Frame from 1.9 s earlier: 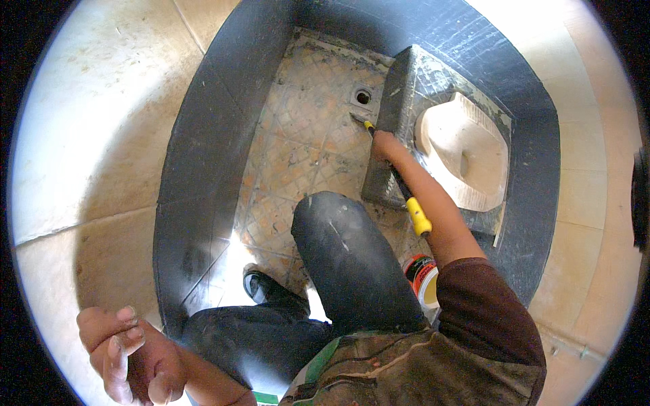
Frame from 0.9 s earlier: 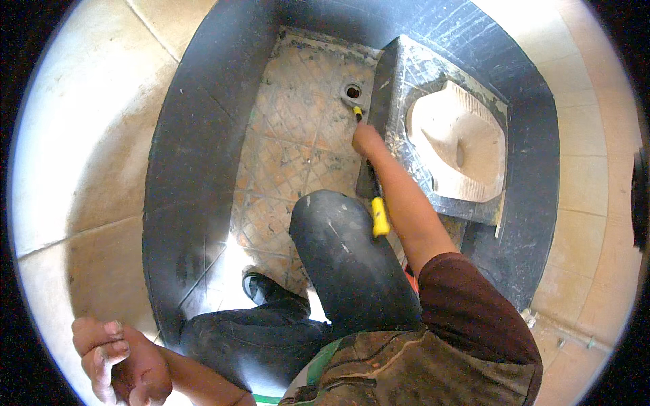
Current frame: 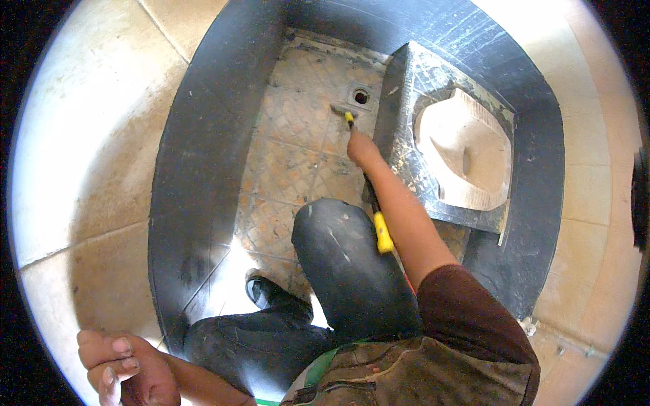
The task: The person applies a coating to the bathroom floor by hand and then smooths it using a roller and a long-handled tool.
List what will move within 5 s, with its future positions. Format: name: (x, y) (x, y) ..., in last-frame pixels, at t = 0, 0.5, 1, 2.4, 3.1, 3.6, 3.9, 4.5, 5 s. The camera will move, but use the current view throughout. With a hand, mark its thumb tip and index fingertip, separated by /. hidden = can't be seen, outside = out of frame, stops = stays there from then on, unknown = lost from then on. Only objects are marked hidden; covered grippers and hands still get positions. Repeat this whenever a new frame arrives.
long-handled black and yellow scraper: (366, 175) (344, 170) (341, 162) (352, 178) (312, 181) (301, 158) (279, 156) (274, 229) (267, 231)
left hand: outside/(107, 371) outside/(107, 384) outside/(109, 390) outside/(114, 392) outside outside/(116, 389) outside/(119, 392) outside/(118, 384) outside/(108, 386)
right hand: (354, 147)/(354, 136) (327, 139)/(329, 135) (327, 136)/(328, 125) (328, 141)/(327, 129) (284, 138)/(287, 137) (275, 124)/(279, 118) (271, 122)/(279, 107) (261, 186)/(269, 165) (256, 189)/(268, 167)

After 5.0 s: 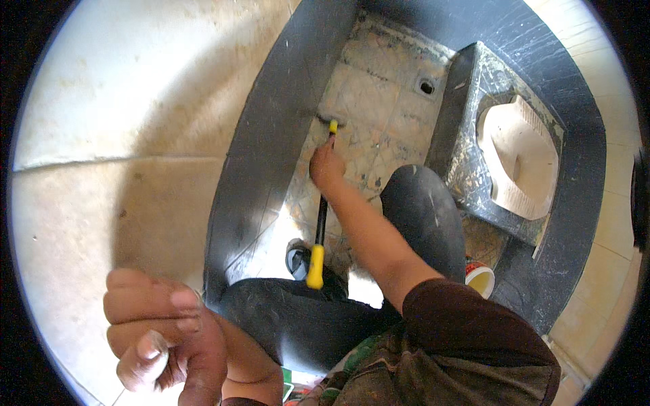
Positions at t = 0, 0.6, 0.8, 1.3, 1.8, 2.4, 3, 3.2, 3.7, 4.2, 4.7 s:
long-handled black and yellow scraper: (324, 201) (349, 199) (364, 220) (458, 106) (409, 146) (417, 123) (423, 125) (413, 124) (411, 125) (406, 141) (400, 130)
left hand: outside/(138, 343) outside/(142, 304) outside/(117, 302) (321, 151)/(320, 131) (384, 280)/(382, 282) (425, 129)/(412, 147) (434, 140)/(422, 156) (426, 144)/(414, 159) (426, 146)/(414, 161) (422, 155)/(412, 170) (417, 146)/(406, 158)
right hand: (320, 158)/(335, 138) (337, 194)/(339, 194) (361, 230)/(361, 231) (459, 142)/(461, 121) (411, 169)/(412, 177) (426, 159)/(426, 169) (433, 171)/(441, 173) (435, 164)/(440, 167) (426, 177)/(433, 177) (421, 194)/(433, 192) (418, 181)/(425, 186)

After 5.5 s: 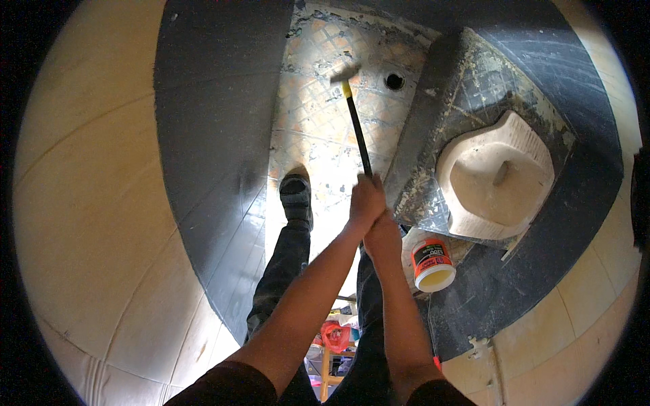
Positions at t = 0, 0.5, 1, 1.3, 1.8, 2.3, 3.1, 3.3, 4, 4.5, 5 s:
long-handled black and yellow scraper: (365, 154) (350, 115) (331, 108) (334, 112) (385, 123) (351, 141) (351, 159) (383, 132) (378, 113) (378, 149) (376, 155)
left hand: (378, 173)/(368, 180) (363, 130)/(354, 140) (344, 119)/(335, 132) (344, 121)/(334, 132) (392, 141)/(378, 148) (352, 151)/(339, 158) (358, 153)/(352, 156) (391, 121)/(386, 127) (389, 102)/(387, 111) (389, 138)/(379, 131) (382, 146)/(375, 137)
right hand: (367, 214)/(378, 209) (357, 176)/(366, 174) (335, 167)/(353, 165) (338, 165)/(348, 164) (373, 181)/(381, 183) (323, 188)/(340, 183) (338, 210)/(352, 197) (379, 210)/(393, 187) (350, 175)/(373, 155) (360, 214)/(378, 196) (349, 217)/(371, 198)

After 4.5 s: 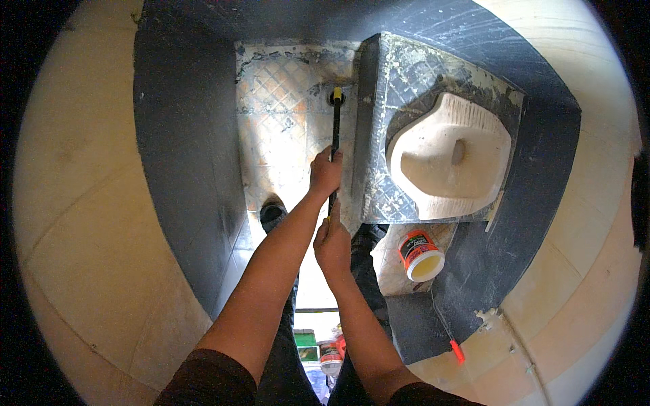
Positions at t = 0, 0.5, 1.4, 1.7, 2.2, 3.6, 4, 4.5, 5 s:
long-handled black and yellow scraper: (335, 162) (336, 168) (340, 162) (337, 163) (333, 151) (256, 145) (316, 198) (338, 215) (342, 216)
left hand: (344, 150)/(336, 147) (340, 160)/(333, 153) (343, 149)/(334, 142) (342, 151)/(336, 147) (340, 143)/(335, 142) (262, 131)/(255, 127) (321, 198)/(316, 194) (344, 211)/(337, 203) (348, 214)/(338, 205)
right hand: (329, 221)/(343, 203) (324, 228)/(339, 206) (326, 214)/(342, 191) (326, 218)/(342, 195) (322, 210)/(339, 188) (249, 206)/(262, 186) (305, 269)/(325, 248) (326, 272)/(344, 255) (332, 274)/(348, 258)

